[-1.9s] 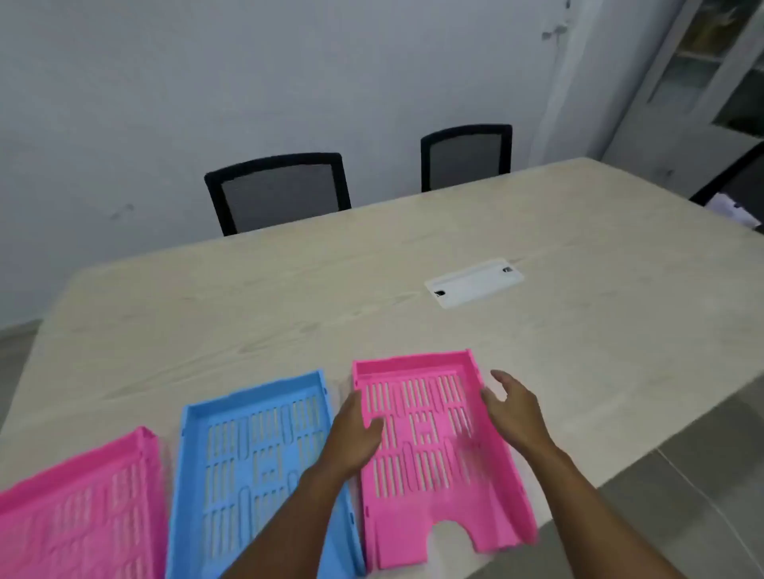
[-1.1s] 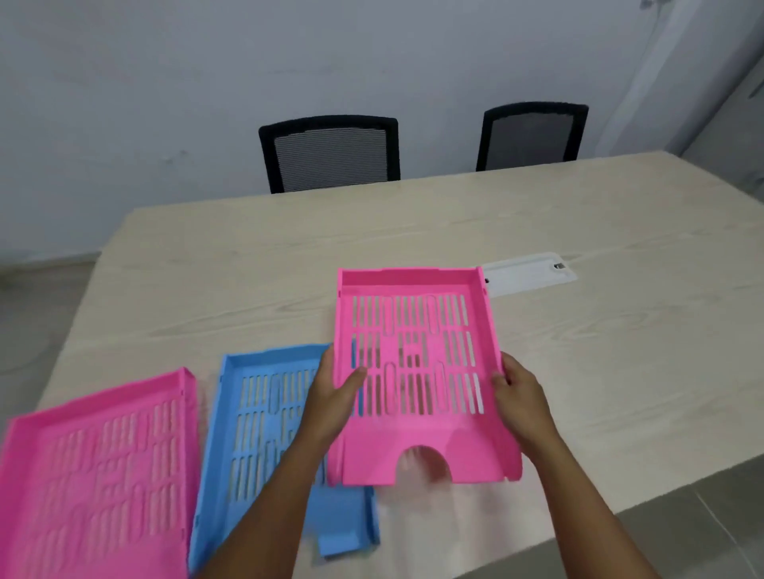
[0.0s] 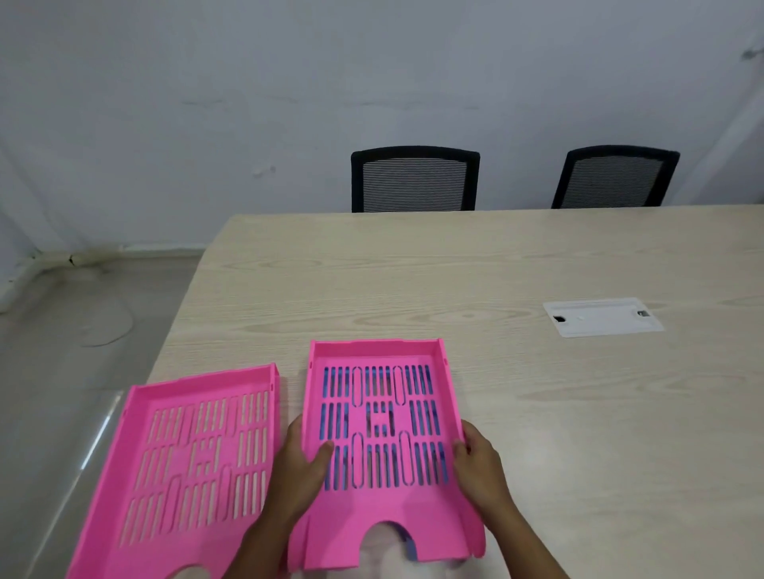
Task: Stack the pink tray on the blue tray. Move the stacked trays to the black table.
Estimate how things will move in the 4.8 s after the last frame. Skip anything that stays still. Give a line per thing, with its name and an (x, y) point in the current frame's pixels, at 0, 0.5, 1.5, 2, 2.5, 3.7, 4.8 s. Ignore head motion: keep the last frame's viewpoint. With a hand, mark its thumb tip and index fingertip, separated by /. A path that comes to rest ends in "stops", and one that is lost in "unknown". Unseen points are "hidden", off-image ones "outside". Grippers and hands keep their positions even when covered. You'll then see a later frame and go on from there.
pink plastic tray: (382, 442) (369, 443) (369, 443) hidden hidden (345, 443) outside
blue plastic tray: (382, 449) (382, 449) (382, 449) hidden hidden (347, 450) outside
pink plastic tray: (193, 472) (193, 472) (214, 414) (375, 430) (385, 430) (342, 431) outside
left hand: (331, 442)/(300, 412) (242, 443)/(225, 415) (128, 452)/(110, 457) (310, 433)/(297, 440) (305, 430)/(305, 434) (267, 433)/(282, 433) unknown
right hand: (461, 445)/(444, 428) (372, 410)/(376, 383) (299, 404)/(294, 379) (460, 430)/(438, 423) (469, 439)/(450, 415) (408, 400)/(389, 417) outside

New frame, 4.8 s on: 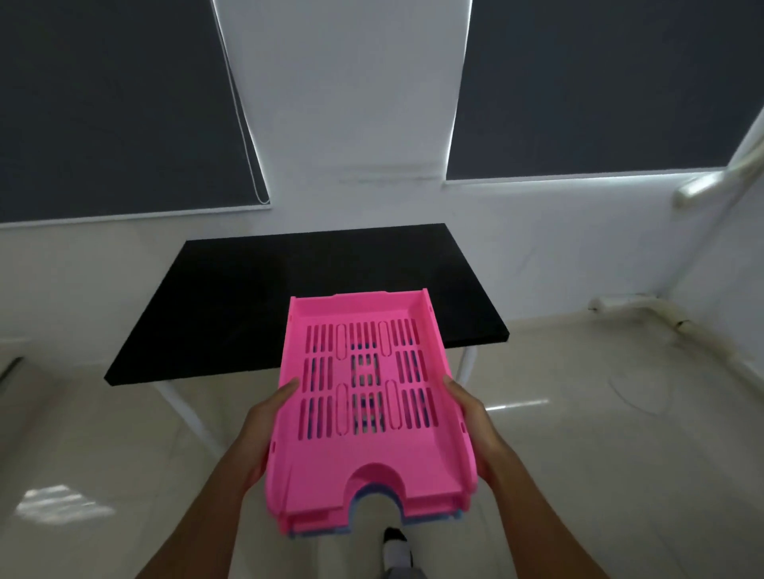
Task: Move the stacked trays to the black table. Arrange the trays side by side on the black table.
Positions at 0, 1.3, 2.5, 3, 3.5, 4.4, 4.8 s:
pink plastic tray: (368, 408) hidden (329, 267) (329, 267) (330, 279) (235, 324) (236, 331)
blue plastic tray: (368, 415) hidden (328, 282) stops
pink plastic tray: (366, 396) (326, 261) (429, 275) stops
left hand: (300, 386)/(317, 394) (285, 242)/(288, 237) (402, 255)/(398, 257) (353, 220)/(345, 215) (294, 243)/(291, 238) (184, 271)/(186, 276) (231, 259)/(217, 259)
right hand: (439, 379)/(415, 397) (358, 240)/(355, 234) (464, 251)/(456, 248) (419, 231)/(423, 228) (363, 245)/(360, 243) (253, 270)/(252, 263) (290, 239)/(290, 238)

